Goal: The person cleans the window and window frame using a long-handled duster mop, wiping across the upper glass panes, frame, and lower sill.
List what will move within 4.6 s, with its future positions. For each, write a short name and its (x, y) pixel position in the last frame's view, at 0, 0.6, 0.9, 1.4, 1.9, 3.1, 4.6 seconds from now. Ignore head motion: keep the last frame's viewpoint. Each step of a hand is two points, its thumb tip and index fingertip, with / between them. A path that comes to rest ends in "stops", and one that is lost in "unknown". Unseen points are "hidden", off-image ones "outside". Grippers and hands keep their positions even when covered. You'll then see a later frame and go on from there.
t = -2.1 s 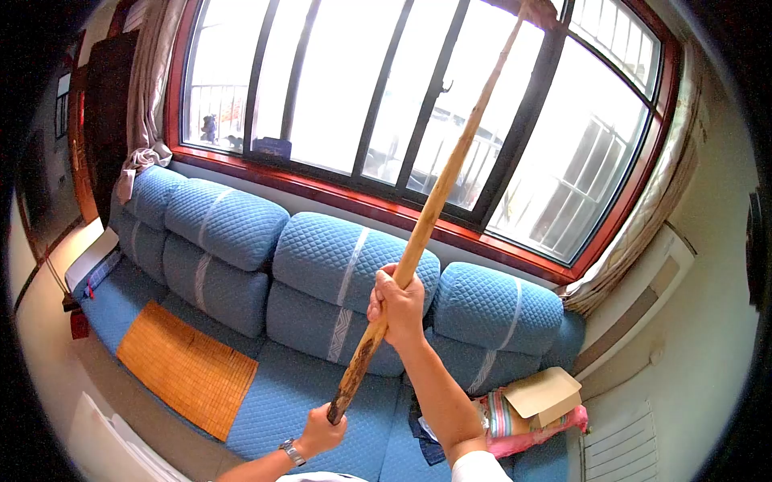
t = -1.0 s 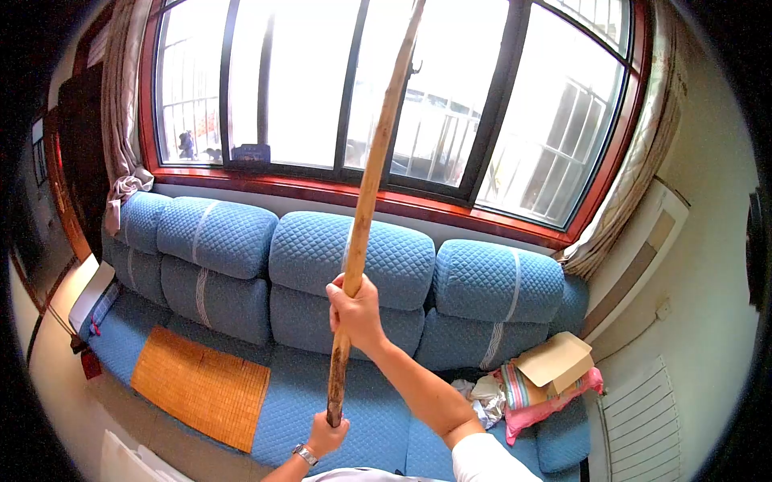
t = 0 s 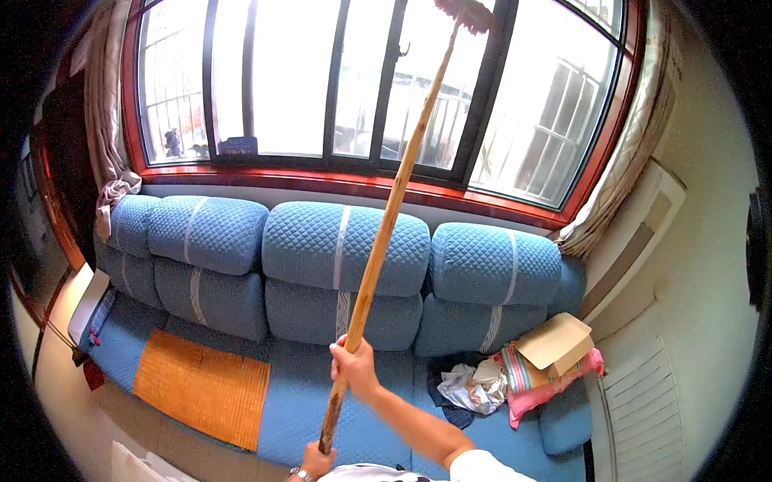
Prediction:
long wooden-handled duster mop: (393, 207) (412, 207) (408, 230) (399, 253) (387, 300) (394, 292) (429, 242)
left hand: (333, 449)/(327, 451) (358, 432)/(353, 436) (353, 458)/(348, 463) outside outside outside (351, 473)/(344, 478)
right hand: (333, 346)/(339, 345) (367, 310)/(372, 308) (367, 346)/(369, 338) (370, 382)/(369, 374) (333, 418)/(335, 413) (345, 392)/(351, 404) (394, 309)/(397, 310)

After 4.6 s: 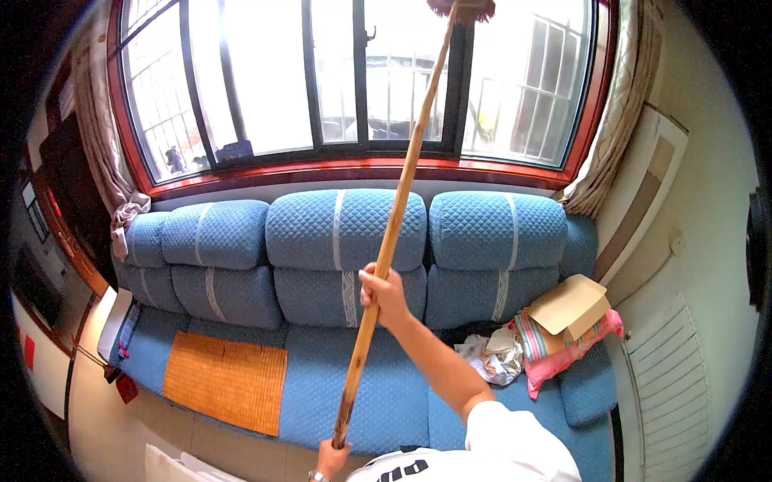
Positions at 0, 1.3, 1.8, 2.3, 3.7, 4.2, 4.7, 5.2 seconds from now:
long wooden-handled duster mop: (399, 207) (411, 199) (403, 266) (402, 312) hidden (306, 203) (313, 234) (339, 257)
left hand: (351, 446)/(344, 451) (358, 441)/(352, 438) outside outside unknown
right hand: (363, 273)/(367, 274) (384, 223)/(390, 224) (360, 349)/(367, 344) (361, 386)/(367, 384) unknown

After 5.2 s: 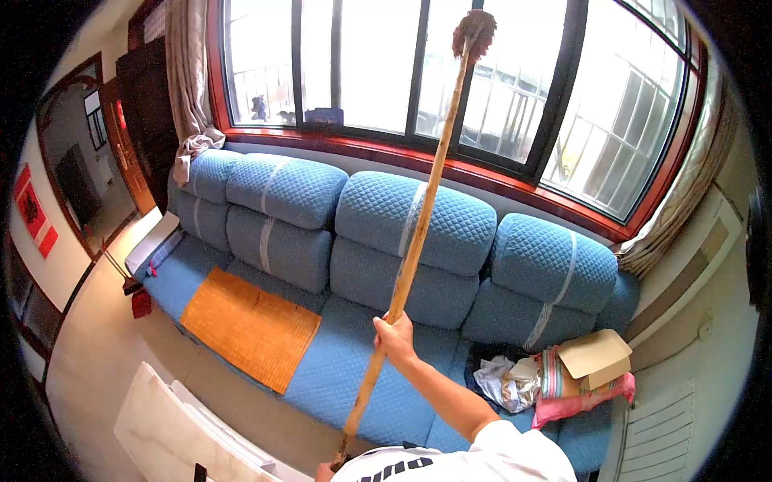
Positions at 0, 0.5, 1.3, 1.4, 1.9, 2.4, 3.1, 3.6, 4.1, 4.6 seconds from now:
long wooden-handled duster mop: (417, 241) (429, 236) (402, 189) (400, 170) (399, 157) (388, 228) (364, 301) (385, 290) (404, 280) (383, 263)
left hand: (346, 467)/(341, 466) (347, 466)/(344, 467) (337, 437)/(332, 441) (338, 416)/(334, 421) (340, 394)/(336, 398) (315, 457)/(313, 457) outside unknown
right hand: (377, 320)/(386, 318) (384, 323)/(394, 322) (365, 248)/(373, 247) (369, 204)/(377, 207) (375, 173)/(378, 177) (344, 296)/(348, 294) (324, 368)/(325, 370) unknown

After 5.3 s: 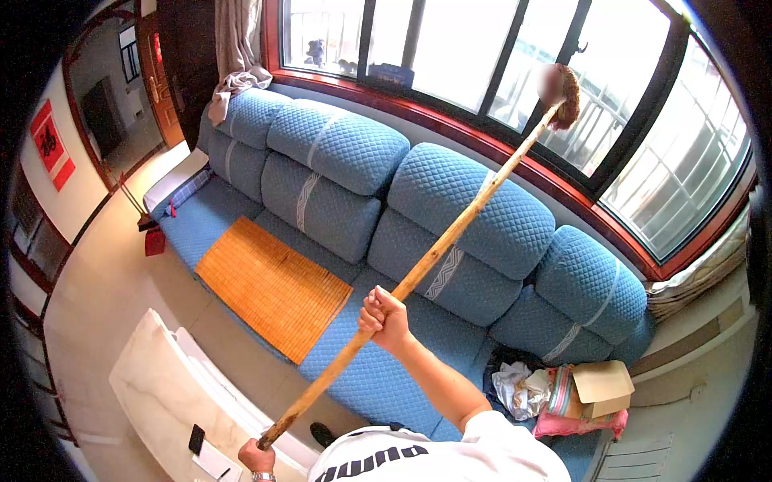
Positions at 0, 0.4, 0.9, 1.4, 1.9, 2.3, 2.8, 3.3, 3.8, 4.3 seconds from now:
long wooden-handled duster mop: (422, 268) (437, 259) (416, 246) (413, 248) (396, 244) (393, 241) (363, 218) (349, 221) (341, 229) (333, 231)
black-framed sliding window pane: (486, 51) (486, 51) (486, 51) (486, 51) (486, 51) (486, 51) (489, 65) (473, 53) (454, 44) (450, 44)
left hand: (264, 443)/(261, 449) (266, 444)/(264, 451) (195, 432)/(193, 440) (147, 433)/(149, 445) (165, 441)/(165, 450) (164, 420)/(161, 425) (144, 407)/(141, 409) (140, 415)/(137, 418) (154, 431)/(150, 436) (150, 439)/(146, 443)
right hand: (380, 287)/(376, 301) (389, 295)/(384, 310) (381, 258)/(369, 278) (392, 243)/(377, 268) (371, 238)/(365, 264) (368, 230)/(367, 260) (337, 204)/(335, 229) (318, 209)/(318, 232) (311, 218)/(311, 240) (302, 221)/(303, 244)

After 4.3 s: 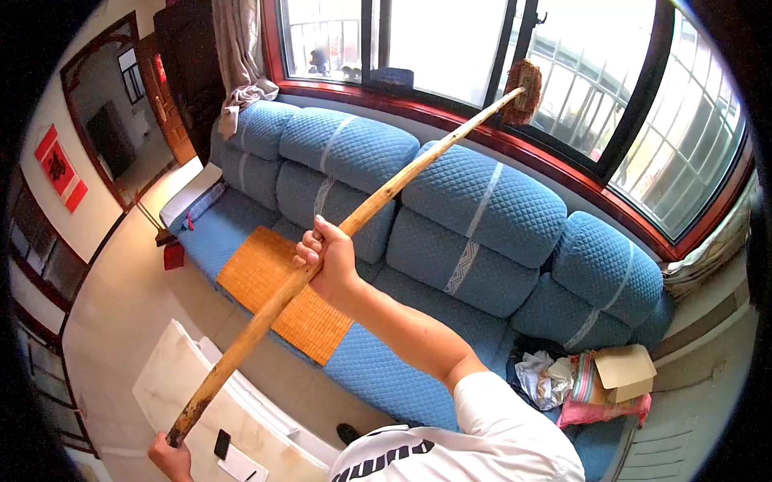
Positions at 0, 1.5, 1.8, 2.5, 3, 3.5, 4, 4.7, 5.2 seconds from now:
long wooden-handled duster mop: (351, 225) (341, 230) (350, 238) (374, 225) (384, 107) (408, 106) (400, 138) (408, 187) (410, 184)
left hand: (175, 437)/(171, 441) (185, 423)/(182, 429) (194, 435)/(191, 440) (292, 442)/(289, 447) (340, 341)/(327, 355) (344, 322)/(341, 344) (340, 348)/(337, 365) (321, 358)/(318, 352) (394, 267)/(387, 281)
right hand: (321, 216)/(324, 237) (313, 224)/(313, 240) (318, 231)/(324, 249) (325, 272)/(333, 279) (377, 79)/(382, 84) (390, 112)/(395, 117) (368, 186)/(370, 195) (336, 307)/(337, 317) (340, 369)/(341, 379)

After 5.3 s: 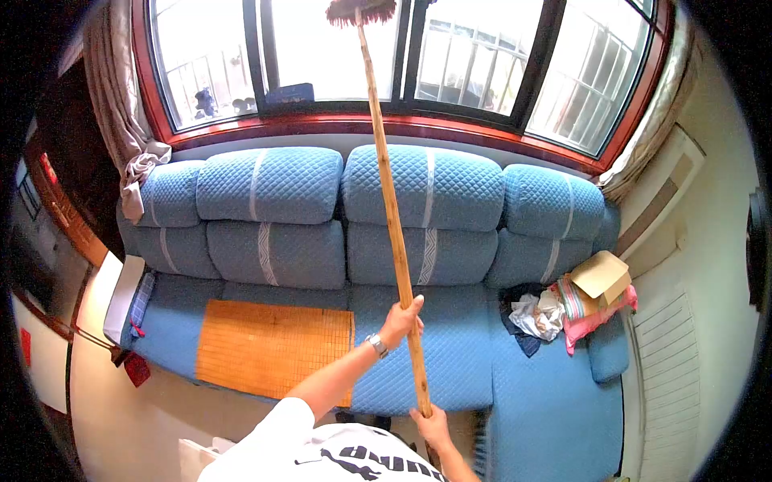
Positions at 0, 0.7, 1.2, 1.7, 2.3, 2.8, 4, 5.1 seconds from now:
long wooden-handled duster mop: (391, 207) (384, 259) (353, 261) (348, 167) (271, 77) (270, 107) hidden (246, 133)
left hand: (422, 295)/(419, 314) (412, 361)/(406, 379) (363, 371)/(357, 382) (349, 300)/(343, 305) (292, 66)/(288, 85) (274, 103)/(283, 130) unknown
right hand: (413, 410)/(418, 417) (398, 452)/(404, 454) (343, 463)/(349, 466) (335, 425)/(343, 429) (285, 274)/(296, 285) (292, 313)/(291, 325) unknown

